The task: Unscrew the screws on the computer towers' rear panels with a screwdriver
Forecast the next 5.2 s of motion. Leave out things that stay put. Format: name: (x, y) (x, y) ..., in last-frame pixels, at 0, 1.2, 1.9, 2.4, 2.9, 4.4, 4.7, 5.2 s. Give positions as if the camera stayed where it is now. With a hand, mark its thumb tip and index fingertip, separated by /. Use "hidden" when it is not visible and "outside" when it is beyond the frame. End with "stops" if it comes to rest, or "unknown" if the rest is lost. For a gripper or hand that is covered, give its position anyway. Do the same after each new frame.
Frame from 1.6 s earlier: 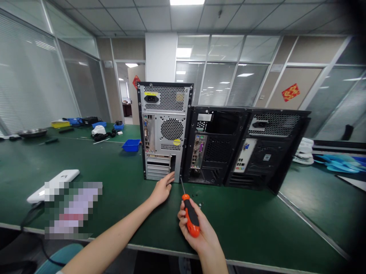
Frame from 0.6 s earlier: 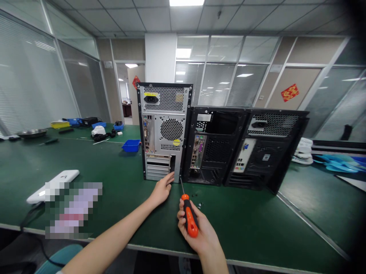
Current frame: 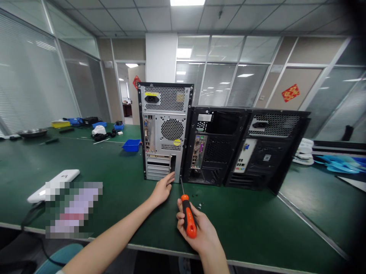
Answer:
right hand: (187, 202)/(182, 198) (184, 200)/(181, 198) (188, 199)/(182, 194) (188, 199)/(179, 194) (185, 200)/(177, 193) (180, 194)/(181, 196) (182, 195)/(180, 195) (185, 197)/(183, 194)

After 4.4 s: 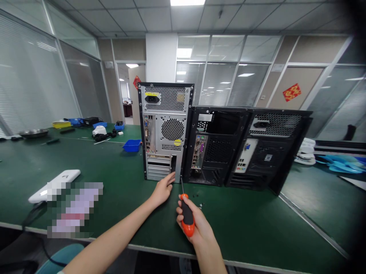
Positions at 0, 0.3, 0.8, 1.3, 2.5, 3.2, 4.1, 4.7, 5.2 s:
right hand: (180, 194)/(182, 197) (182, 195)/(181, 195) (186, 197)/(183, 194) stops

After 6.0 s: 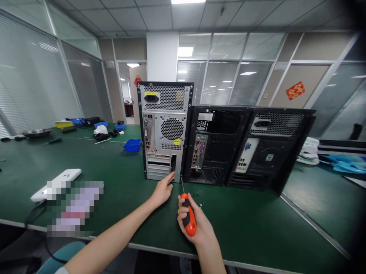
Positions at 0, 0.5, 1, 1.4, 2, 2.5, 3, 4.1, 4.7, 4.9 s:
orange and black screwdriver: (188, 211) (185, 211) (184, 212) (187, 214) (208, 201) (204, 146) (197, 138) stops
left hand: (170, 187)/(176, 172) (170, 188)/(175, 172) (171, 188)/(175, 173) (169, 180)/(175, 171) (176, 174)/(177, 151) (176, 173)/(176, 150) (176, 173)/(177, 150) (177, 171)/(176, 148) (174, 154)/(173, 136) (174, 152)/(173, 135)
right hand: (187, 195)/(180, 195) (185, 196)/(180, 196) (185, 197)/(179, 195) (188, 199)/(181, 198) (191, 194)/(196, 191) (195, 148)/(199, 145) (189, 140)/(194, 135) (192, 141)/(196, 138) (192, 139)/(197, 134) (192, 140)/(197, 134)

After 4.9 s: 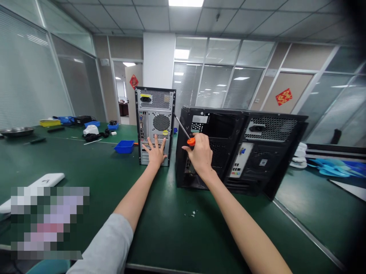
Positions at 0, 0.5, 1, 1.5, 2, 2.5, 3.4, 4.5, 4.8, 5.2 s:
orange and black screwdriver: (192, 142) (193, 142) (193, 142) (194, 142) (193, 143) (194, 144) (195, 145) (218, 135) (230, 144) (222, 148)
left hand: (167, 156)/(166, 138) (167, 151)/(167, 135) (168, 146)/(166, 134) (167, 146)/(166, 134) (167, 174)/(166, 168) (192, 225)/(187, 211) (178, 177)/(181, 177) (184, 131)/(182, 134) stops
right hand: (184, 145)/(189, 139) (185, 145)/(190, 140) (186, 145)/(191, 141) (187, 144)/(192, 139) (185, 146)/(190, 140) (187, 146)/(191, 140) (188, 148)/(193, 140) (211, 137)/(212, 139) (226, 150)/(226, 146) (220, 152)/(221, 149)

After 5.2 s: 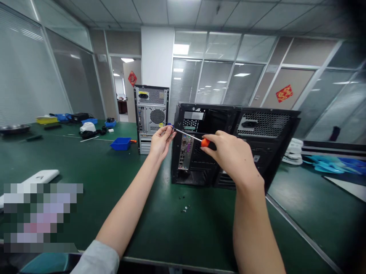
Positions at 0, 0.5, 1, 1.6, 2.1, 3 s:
orange and black screwdriver: (206, 142) (208, 141) (209, 146) (210, 141) (228, 138) (216, 141)
left hand: (173, 125)/(169, 127) (175, 126)/(172, 129) (172, 125)/(171, 128) (166, 122)/(166, 127) (168, 125)/(171, 122) (175, 138)/(177, 121)
right hand: (204, 147)/(205, 144) (206, 145)/(206, 139) (211, 152)/(206, 135) (211, 144)/(210, 139) (226, 143)/(225, 136) (216, 144)/(214, 139)

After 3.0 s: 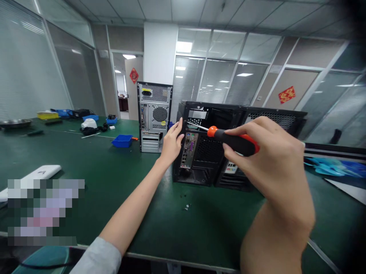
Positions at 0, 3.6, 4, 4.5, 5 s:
orange and black screwdriver: (229, 139) (202, 145) (207, 140) (211, 134) (204, 135)
right hand: (228, 142)/(227, 137) (194, 154)/(197, 142) (206, 152)/(211, 135) (217, 140)/(210, 129) (202, 143)/(203, 131)

